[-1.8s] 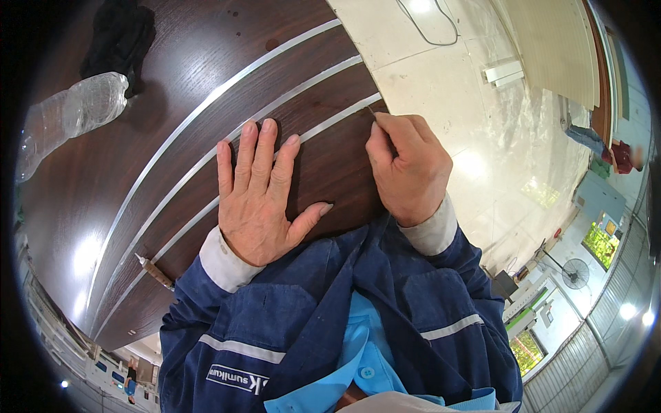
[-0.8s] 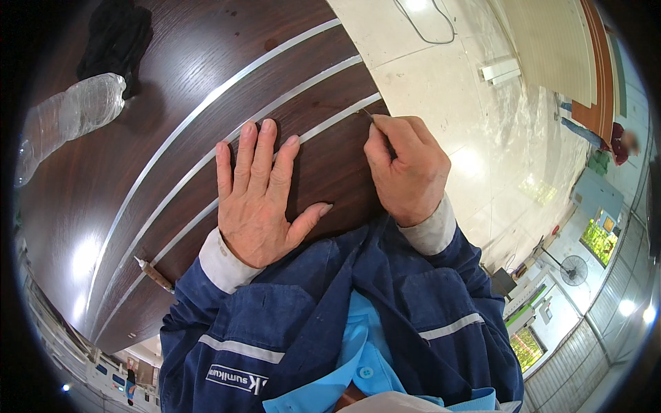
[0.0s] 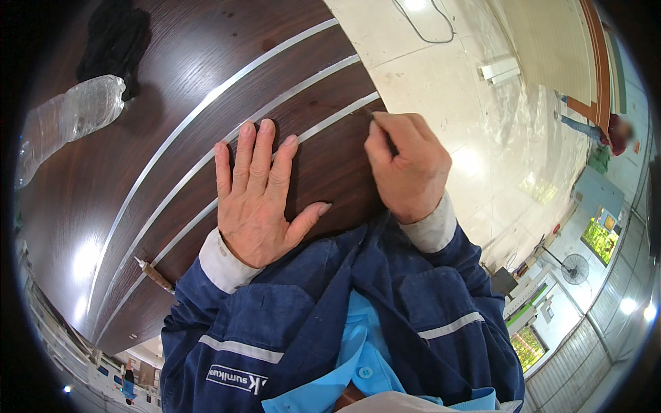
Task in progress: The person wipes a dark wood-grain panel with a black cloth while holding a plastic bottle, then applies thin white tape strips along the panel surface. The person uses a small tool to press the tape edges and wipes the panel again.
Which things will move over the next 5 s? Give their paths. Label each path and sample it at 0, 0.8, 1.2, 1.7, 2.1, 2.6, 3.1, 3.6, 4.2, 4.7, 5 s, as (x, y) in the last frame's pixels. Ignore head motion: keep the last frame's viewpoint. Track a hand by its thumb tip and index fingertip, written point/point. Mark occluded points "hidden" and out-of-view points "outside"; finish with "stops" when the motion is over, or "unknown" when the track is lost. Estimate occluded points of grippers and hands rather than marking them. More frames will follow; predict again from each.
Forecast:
small metal blade: (370, 115) (365, 116) (356, 122) (432, 59) (430, 67) (335, 116) (338, 135) (351, 132) (352, 125) (340, 138) (351, 127)
right hand: (370, 131)/(373, 119) (375, 129)/(376, 116) (369, 134)/(371, 121) (437, 70)/(429, 58) (418, 74)/(404, 65) (338, 86)/(323, 102) (323, 95)/(320, 110) (327, 93)/(329, 111) (331, 89)/(334, 111) (319, 93)/(321, 114) (329, 92)/(333, 113)

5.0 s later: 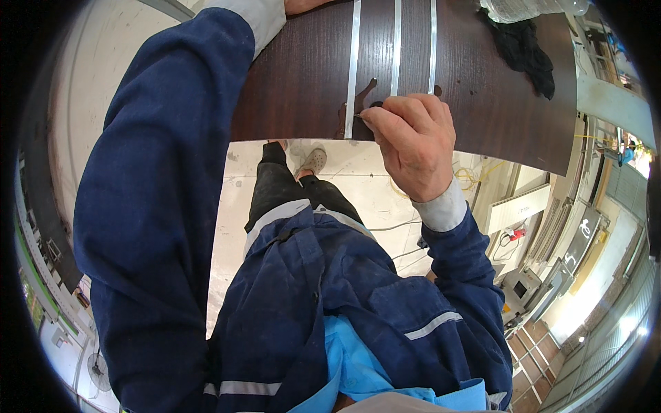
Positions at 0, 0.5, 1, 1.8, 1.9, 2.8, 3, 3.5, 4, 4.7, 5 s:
small metal blade: (360, 116) (361, 114) (361, 115) (528, 83) (551, 94) (549, 106) stops
black cloth: (523, 53) (523, 53) (523, 53) (523, 53) (523, 53) (499, 25) (504, 50) (415, 111) (387, 110) (358, 124) (343, 64)
right hand: (377, 121)/(365, 113) (376, 125)/(367, 117) (378, 126)/(369, 115) (528, 94)/(525, 81) (551, 94)/(552, 88) outside (469, 22)/(483, 16) (376, 110)/(387, 89) (358, 130)/(354, 112) (358, 131)/(354, 117) (361, 68)/(362, 63)

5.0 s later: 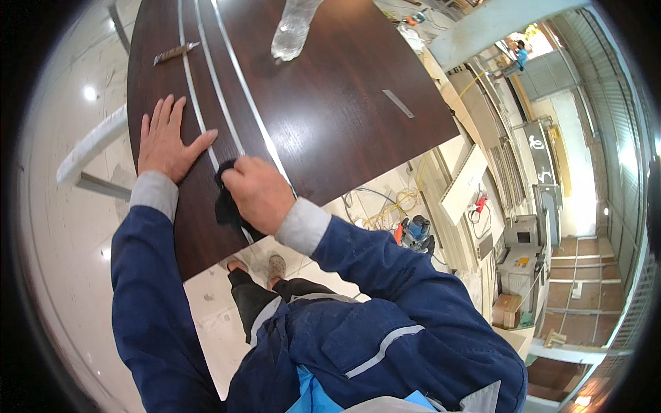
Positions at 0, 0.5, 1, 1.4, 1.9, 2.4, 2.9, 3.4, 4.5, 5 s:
black cloth: (228, 194) (232, 213) (247, 242) (248, 232) (253, 250) (243, 244) (270, 242) (266, 249) (251, 243) (337, 245)
left hand: (210, 133)/(177, 97) (211, 132)/(181, 95) (222, 123)/(185, 78) unknown
right hand: (238, 192)/(237, 188) (230, 198)/(229, 192) (243, 226)/(241, 221) (245, 228)/(240, 220) (252, 235)/(245, 226) (251, 239)/(250, 236) (278, 233)/(277, 224) (265, 236)/(263, 229) (261, 250)/(259, 242) (347, 237)/(347, 228)

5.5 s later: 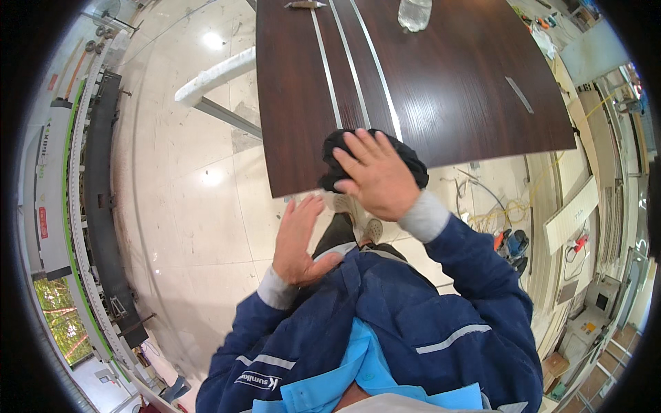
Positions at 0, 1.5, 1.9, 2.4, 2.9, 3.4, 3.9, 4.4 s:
black cloth: (370, 160) (348, 65) (340, 49) (346, 47) (369, 118) (358, 20) (364, 50) (418, 149)
brown glue tube: (304, 4) (304, 4) (304, 4) (304, 4) (313, 5) (263, 105) hidden hidden
left hand: (340, 256)/(319, 201) (286, 165)/(283, 150) (286, 166)/(284, 149) (278, 158)/(266, 142) (310, 14)/(305, 5) (274, 112)/(280, 110) (283, 196)/(292, 201) (267, 205)/(306, 182)
right hand: (346, 179)/(345, 144) (327, 76)/(338, 51) (313, 61)/(327, 35) (315, 56)/(336, 26) (342, 129)/(365, 91) (330, 11)/outside (335, 44)/(350, 21) (382, 160)/(392, 120)

